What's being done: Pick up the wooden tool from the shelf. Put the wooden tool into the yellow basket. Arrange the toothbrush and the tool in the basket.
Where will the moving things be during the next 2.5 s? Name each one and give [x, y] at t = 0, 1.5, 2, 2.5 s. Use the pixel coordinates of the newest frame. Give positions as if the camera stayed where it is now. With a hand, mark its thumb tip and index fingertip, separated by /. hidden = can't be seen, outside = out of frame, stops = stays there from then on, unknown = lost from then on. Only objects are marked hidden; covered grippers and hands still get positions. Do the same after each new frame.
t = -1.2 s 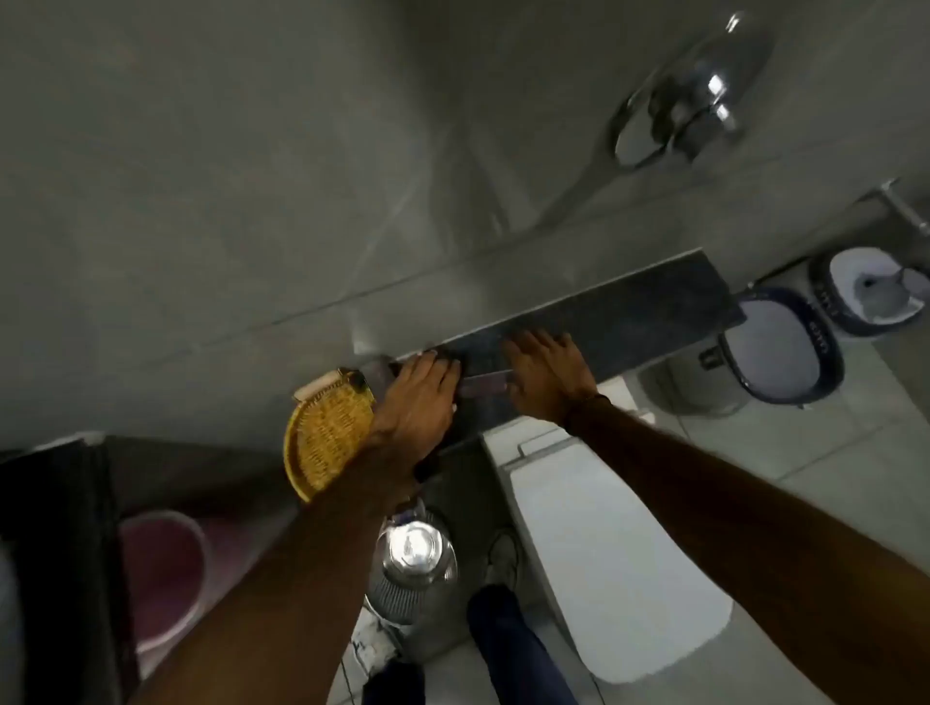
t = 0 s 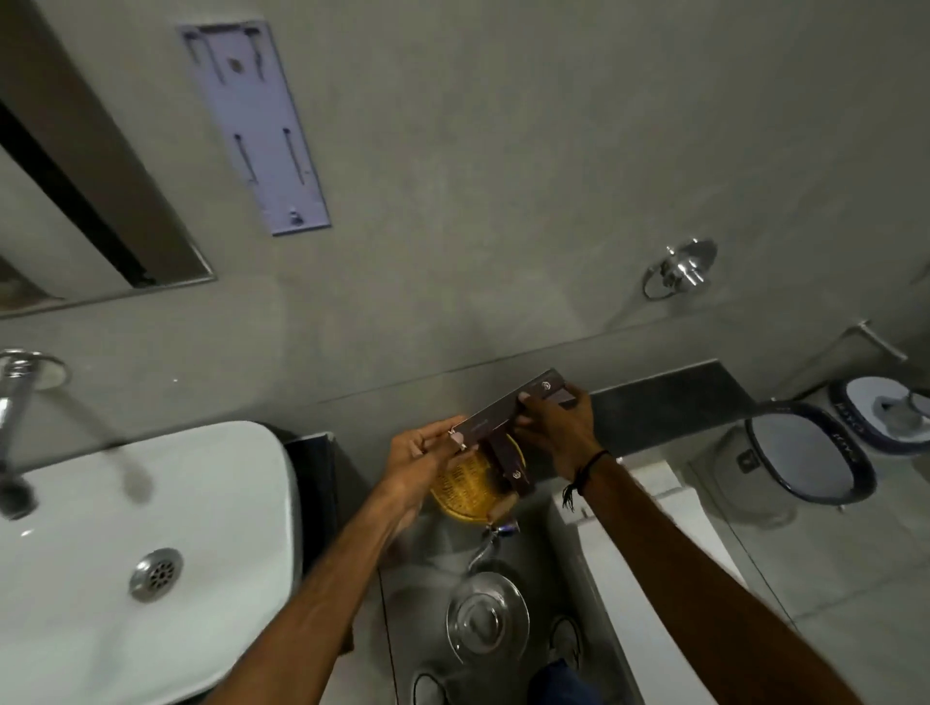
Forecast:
long brown box (wooden-looking tool): [506, 408] hidden [479, 625] [479, 625]
white toothbrush: hidden [424, 451] [430, 495] [478, 484]
small toothpaste tube with red cap: hidden [397, 481] [399, 516] [437, 501]
left hand: [463, 440]/[465, 422] [374, 459]/[383, 483] [376, 479]/[377, 511] [432, 456]/[424, 486]
right hand: [522, 403]/[557, 383] [496, 527]/[504, 505] [483, 479]/[487, 471] [497, 491]/[497, 484]

